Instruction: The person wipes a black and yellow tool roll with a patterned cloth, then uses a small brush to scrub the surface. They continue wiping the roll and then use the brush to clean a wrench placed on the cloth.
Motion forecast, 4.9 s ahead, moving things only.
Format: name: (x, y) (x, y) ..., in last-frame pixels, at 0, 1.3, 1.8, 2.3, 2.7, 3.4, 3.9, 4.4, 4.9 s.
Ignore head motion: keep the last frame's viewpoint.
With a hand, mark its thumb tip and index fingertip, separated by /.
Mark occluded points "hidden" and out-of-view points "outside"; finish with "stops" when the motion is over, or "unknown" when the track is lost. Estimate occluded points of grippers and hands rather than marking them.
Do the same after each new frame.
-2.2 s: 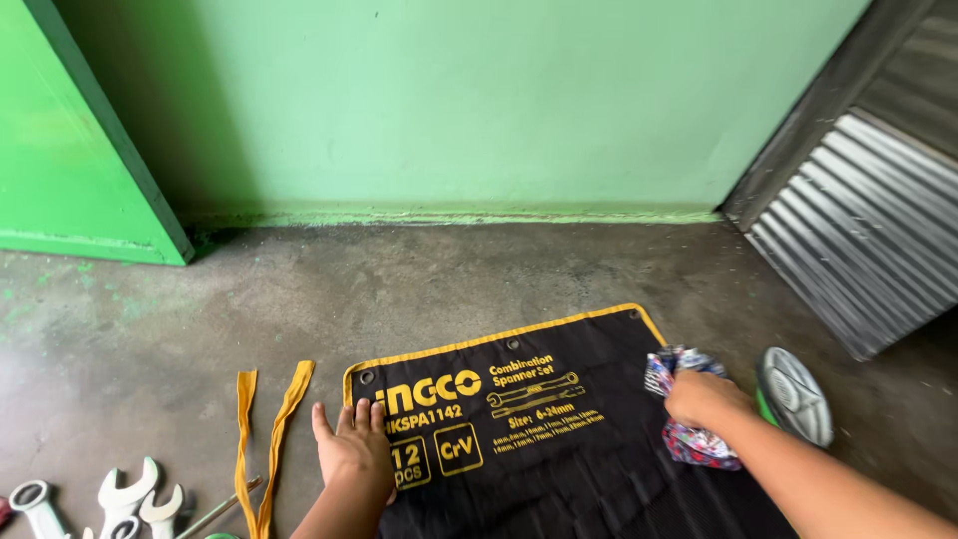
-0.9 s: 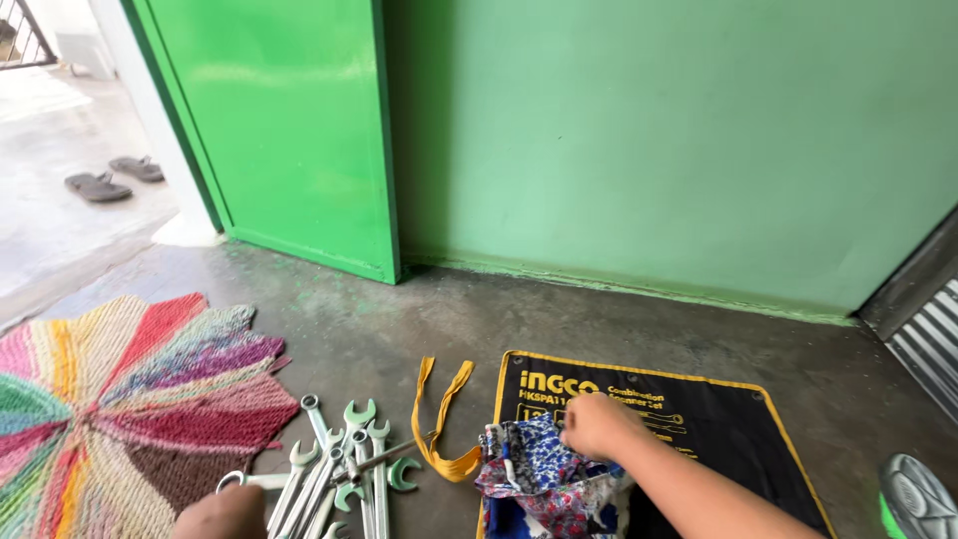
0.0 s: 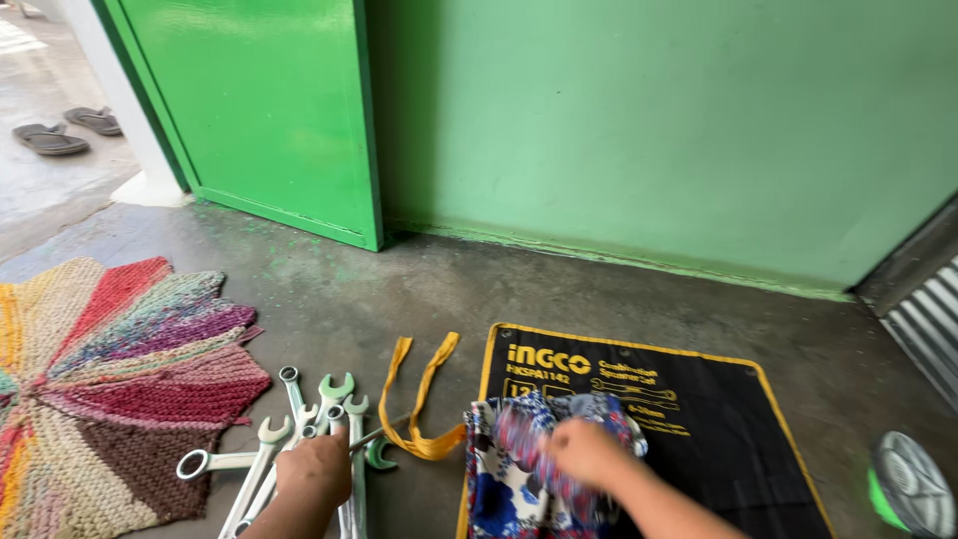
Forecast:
blue and red floral cloth: (539, 467) (580, 431) (572, 474) (560, 459) (562, 452) (566, 429) (555, 435) (564, 442) (566, 448)
metal T-handle socket wrench: (367, 437) (507, 410) (521, 413) (540, 376) (513, 346) (517, 398) (531, 365) (531, 380) (535, 389)
left hand: (336, 467)/(338, 448) (534, 411)/(525, 414) (542, 447)/(531, 422) (543, 365)/(550, 385) (477, 315)/(495, 335) (554, 366)/(543, 370) (563, 386)/(537, 361) (554, 404)/(532, 390) (552, 408)/(539, 400)
right hand: (544, 448)/(558, 454) (640, 367)/(646, 382) (565, 406)/(549, 424) (575, 422)/(560, 415) (590, 411)/(572, 400) (585, 339)/(564, 314) (583, 374)/(561, 356) (575, 379)/(556, 360) (577, 386)/(559, 367)

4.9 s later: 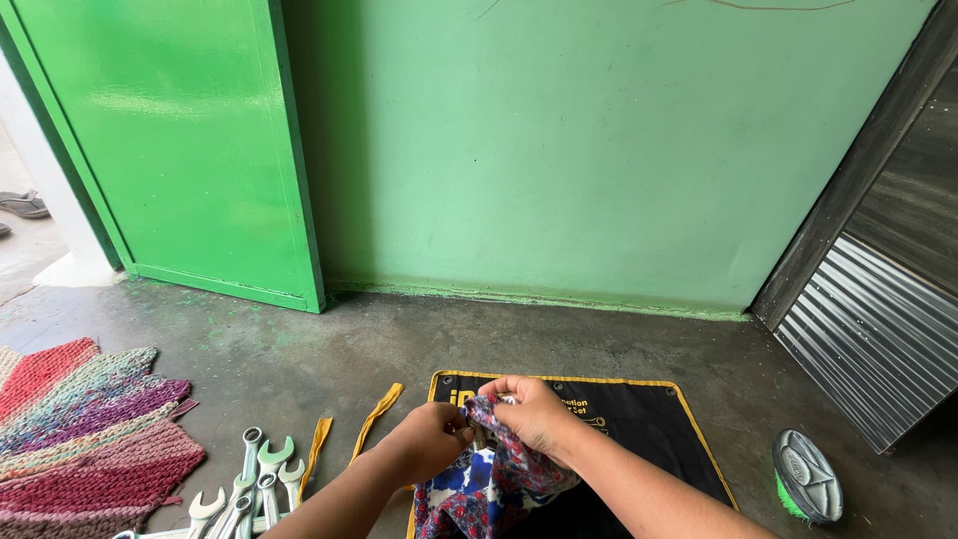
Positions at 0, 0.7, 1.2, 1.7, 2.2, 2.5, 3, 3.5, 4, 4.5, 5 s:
blue and red floral cloth: (488, 473) (504, 477) (507, 507) (511, 506) (527, 520) (525, 516) (530, 509) (518, 513) (511, 529) (523, 522) outside
metal T-handle socket wrench: (467, 427) (465, 433) (471, 486) (475, 530) (465, 475) (444, 430) (473, 421) (418, 413) (434, 426) (451, 441) (511, 537)
left hand: (472, 437)/(463, 432) (463, 441)/(454, 437) (449, 465)/(433, 467) outside (480, 456)/(481, 473) (471, 442)/(474, 455) (496, 411)/(493, 418) (450, 452)/(442, 459) (434, 490)/(433, 500) (452, 455)/(441, 456) outside/(508, 526)
right hand: (494, 414)/(479, 399) (538, 417)/(518, 414) (577, 524)/(578, 519) outside/(569, 533) (514, 500)/(528, 474) (544, 513)/(542, 469) (533, 513)/(549, 441) outside/(606, 534) outside/(594, 531) (612, 471)/(619, 454) (742, 500)/(778, 467)

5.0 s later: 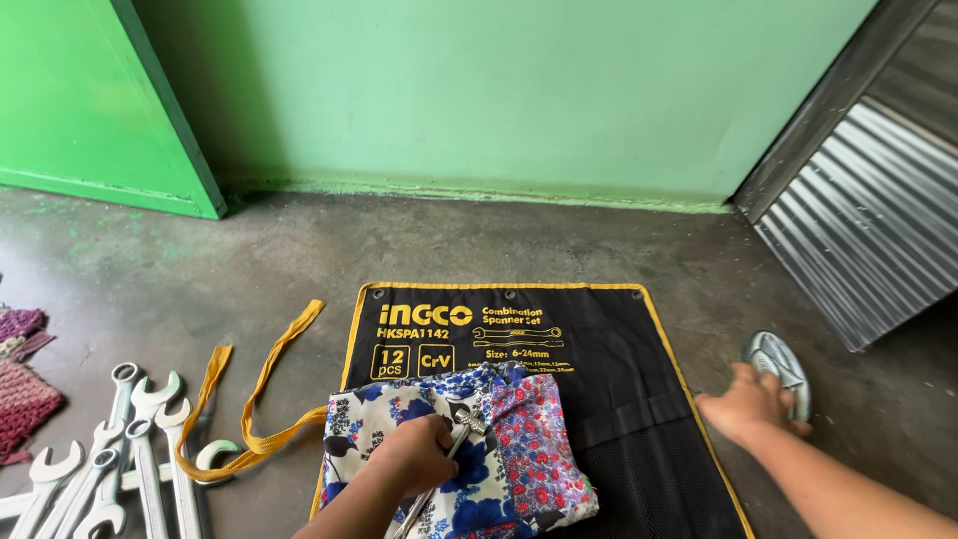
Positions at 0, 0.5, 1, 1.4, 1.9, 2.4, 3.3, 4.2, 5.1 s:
grey scrub brush with green bristles: (778, 374) (774, 372) (608, 350) (466, 418) (468, 397) (483, 390) (510, 402) (481, 433) (495, 416)
left hand: (451, 468)/(443, 447) (454, 469)/(437, 452) (434, 491)/(416, 485) (430, 486)/(415, 480) (430, 490)/(413, 476) (428, 488)/(414, 474) (421, 499)/(408, 477) (415, 492)/(379, 445) (416, 495)/(382, 445)
right hand: (699, 404)/(741, 368) (744, 397)/(794, 379) (603, 375)/(634, 327) (503, 470)/(476, 388) (489, 443)/(480, 363) (498, 431)/(499, 352) (529, 438)/(527, 361) (510, 483)/(499, 382) (502, 447)/(505, 381)

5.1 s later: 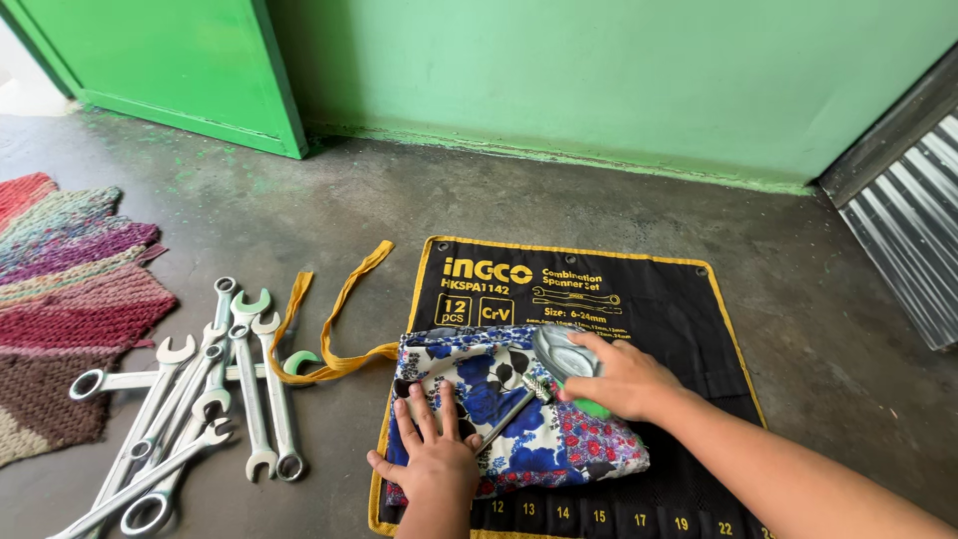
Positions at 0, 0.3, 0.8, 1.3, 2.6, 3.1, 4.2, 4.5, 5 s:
grey scrub brush with green bristles: (570, 364) (583, 372) (585, 390) (591, 384) (558, 376) (563, 379) (638, 372) stops
metal T-handle socket wrench: (503, 422) (506, 419) (512, 419) (509, 420) (508, 413) (509, 414) (509, 414) (521, 420) (546, 380)
left hand: (474, 433)/(445, 384) (476, 433)/(448, 385) (490, 441)/(447, 387) (488, 437)/(445, 403) (494, 445)/(445, 392) (501, 447)/(450, 411) (492, 443)/(452, 398) (504, 436)/(452, 402) (540, 387)/(519, 389)
right hand: (562, 400)/(568, 340) (570, 396)/(579, 347) (574, 406)/(584, 353) (578, 400)/(587, 349) (567, 423)/(561, 342) (568, 428)/(569, 348) (540, 419)/(527, 380) (548, 412)/(545, 386) (564, 361)/(557, 362)

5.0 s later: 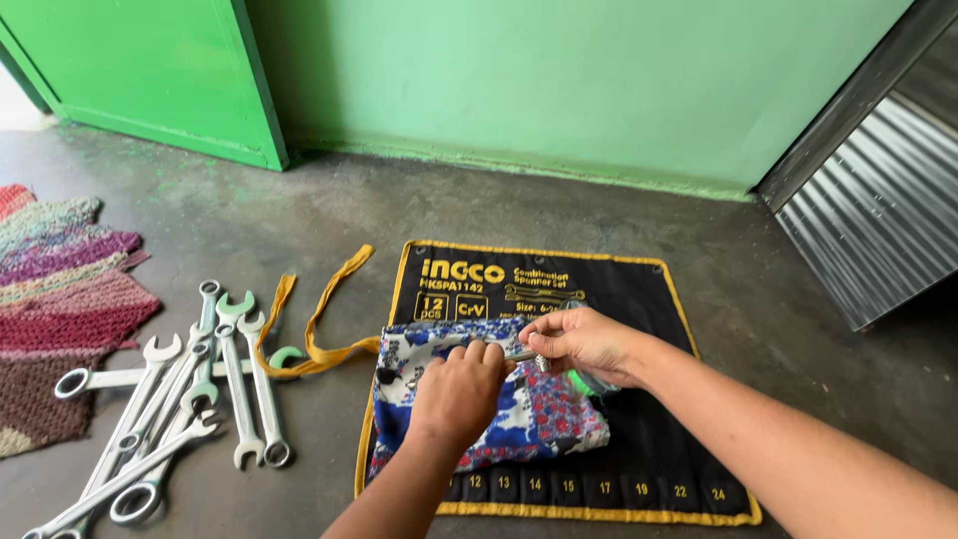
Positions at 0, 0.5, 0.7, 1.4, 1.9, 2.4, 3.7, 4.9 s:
metal T-handle socket wrench: (513, 359) (511, 347) (511, 346) (512, 350) (514, 351) (515, 354) (515, 381) (504, 391)
left hand: (508, 365)/(489, 368) (507, 347)/(485, 373) (506, 354)/(481, 359) (504, 362)/(484, 359) (513, 352)/(489, 378) (513, 359)/(483, 373) (513, 386)/(493, 395) (502, 394)/(474, 429)
right hand: (529, 341)/(523, 344) (523, 322)/(515, 335) (526, 323)/(516, 334) (533, 328)/(520, 341) (527, 328)/(512, 336) (533, 333)/(522, 347) (528, 368)/(518, 364) (524, 399)/(505, 379)

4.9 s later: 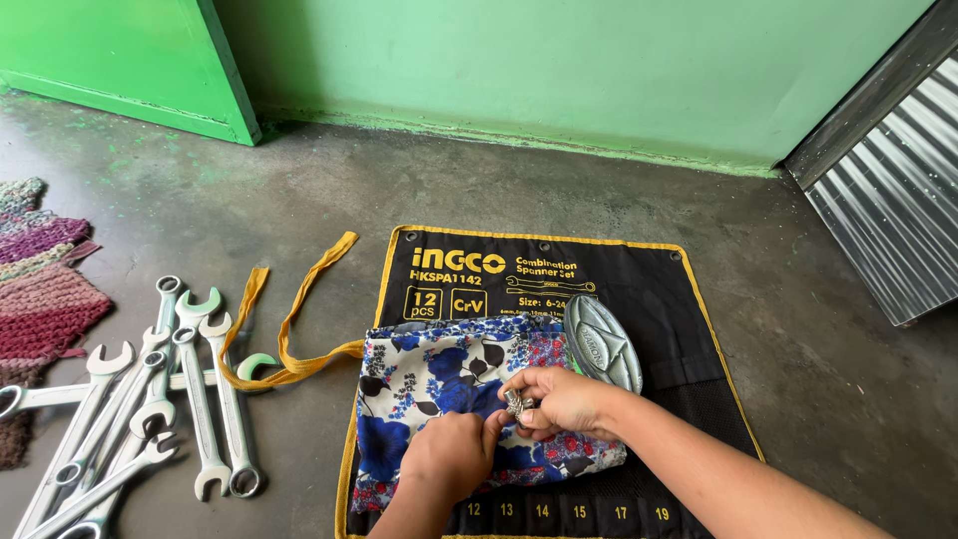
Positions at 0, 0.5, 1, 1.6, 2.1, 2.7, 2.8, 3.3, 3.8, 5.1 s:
grey scrub brush with green bristles: (602, 346) (602, 346) (602, 346) (602, 346) (602, 346) (602, 346) (602, 346) (600, 353) (591, 343) (593, 405)
metal T-handle socket wrench: (506, 410) (508, 411) (510, 413) (509, 423) (518, 430) (518, 428) (514, 425) (516, 429) (517, 436) (512, 445)
left hand: (504, 416)/(473, 453) (502, 413)/(473, 452) (501, 411)/(472, 453) (505, 420)/(475, 460) (510, 433)/(476, 462) (513, 433)/(479, 460) (513, 429)/(477, 461) (514, 433)/(474, 465) (516, 438)/(476, 466) (513, 450)/(474, 468)
right hand: (529, 420)/(506, 394) (527, 417)/(505, 398) (531, 426)/(512, 410) (511, 415)/(514, 412) (514, 405)/(516, 414) (512, 396)/(519, 413) (520, 386)/(530, 394) (587, 348)/(631, 321) (564, 328)/(622, 283) (504, 377)/(597, 314)

